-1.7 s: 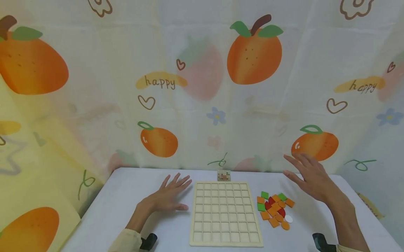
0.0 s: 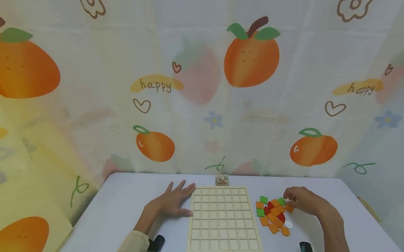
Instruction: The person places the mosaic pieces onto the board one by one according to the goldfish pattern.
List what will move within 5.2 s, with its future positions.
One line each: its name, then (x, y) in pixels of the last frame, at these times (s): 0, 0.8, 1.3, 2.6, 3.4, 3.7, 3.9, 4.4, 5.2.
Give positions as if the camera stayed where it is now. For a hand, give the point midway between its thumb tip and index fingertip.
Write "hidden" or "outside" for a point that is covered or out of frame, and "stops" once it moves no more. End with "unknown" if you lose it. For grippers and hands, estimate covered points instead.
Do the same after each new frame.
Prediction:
orange round mosaic piece: (282, 209) (282, 209) (284, 210) (282, 204) (279, 198) (273, 196) (267, 194) (239, 198) (199, 203)
right hand: (279, 202) (281, 213) (276, 211) (274, 208) (270, 200) (265, 199) (258, 198) (233, 199) (198, 205)

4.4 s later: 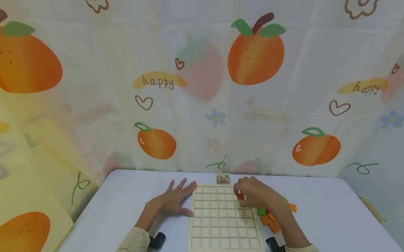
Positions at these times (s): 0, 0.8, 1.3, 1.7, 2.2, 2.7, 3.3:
orange round mosaic piece: (241, 197) (201, 202) (197, 205) stops
right hand: (235, 198) (199, 203) (194, 204) (194, 202) (194, 203) (196, 201) (221, 201)

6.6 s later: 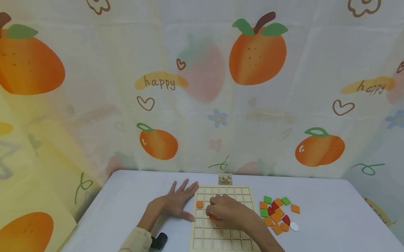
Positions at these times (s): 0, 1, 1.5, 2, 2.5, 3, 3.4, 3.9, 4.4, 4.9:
orange round mosaic piece: (213, 216) (199, 222) stops
orange round mosaic piece: (285, 227) (285, 227) (285, 227) (285, 227) (285, 227) (287, 230) (289, 233) (291, 236) (294, 240) (284, 231)
right hand: (207, 218) (195, 223) (194, 223) (194, 224) (196, 222) (239, 215) (276, 234) (282, 240) (285, 246) (275, 233)

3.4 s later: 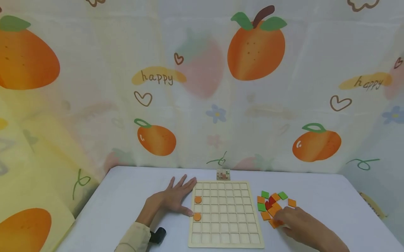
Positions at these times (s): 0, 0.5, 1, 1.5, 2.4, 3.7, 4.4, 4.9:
orange round mosaic piece: (285, 227) (288, 230) (290, 233) (281, 225) (214, 218) (206, 227) stops
right hand: (273, 228) (279, 234) (282, 239) (272, 227) (209, 220) (201, 228) (229, 191) (258, 186)

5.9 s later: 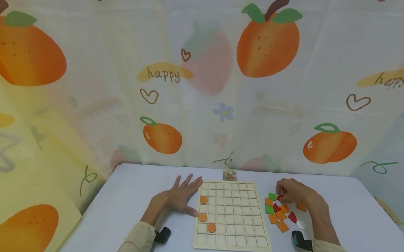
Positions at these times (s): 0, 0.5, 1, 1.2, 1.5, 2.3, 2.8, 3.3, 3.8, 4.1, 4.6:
red quarter-circle mosaic piece: (280, 197) (279, 196) (272, 190) (266, 188) (247, 189) (222, 202) stops
right hand: (273, 197) (273, 198) (267, 193) (261, 192) (243, 191) (220, 203) (221, 207) (223, 208) (225, 206) (226, 206) (229, 206)

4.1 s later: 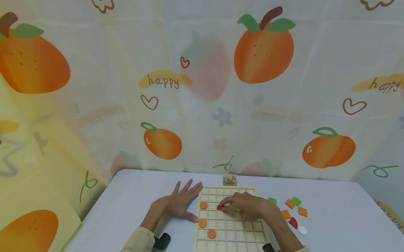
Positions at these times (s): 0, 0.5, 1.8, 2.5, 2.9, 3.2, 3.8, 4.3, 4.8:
orange square mosaic piece: (290, 204) (290, 204) (289, 205) (285, 205) (284, 202) (284, 197) (259, 190) (227, 209) (222, 214)
right hand: (226, 211) (228, 211) (282, 206) (278, 205) (278, 203) (276, 199) (253, 192) (224, 211) (221, 216)

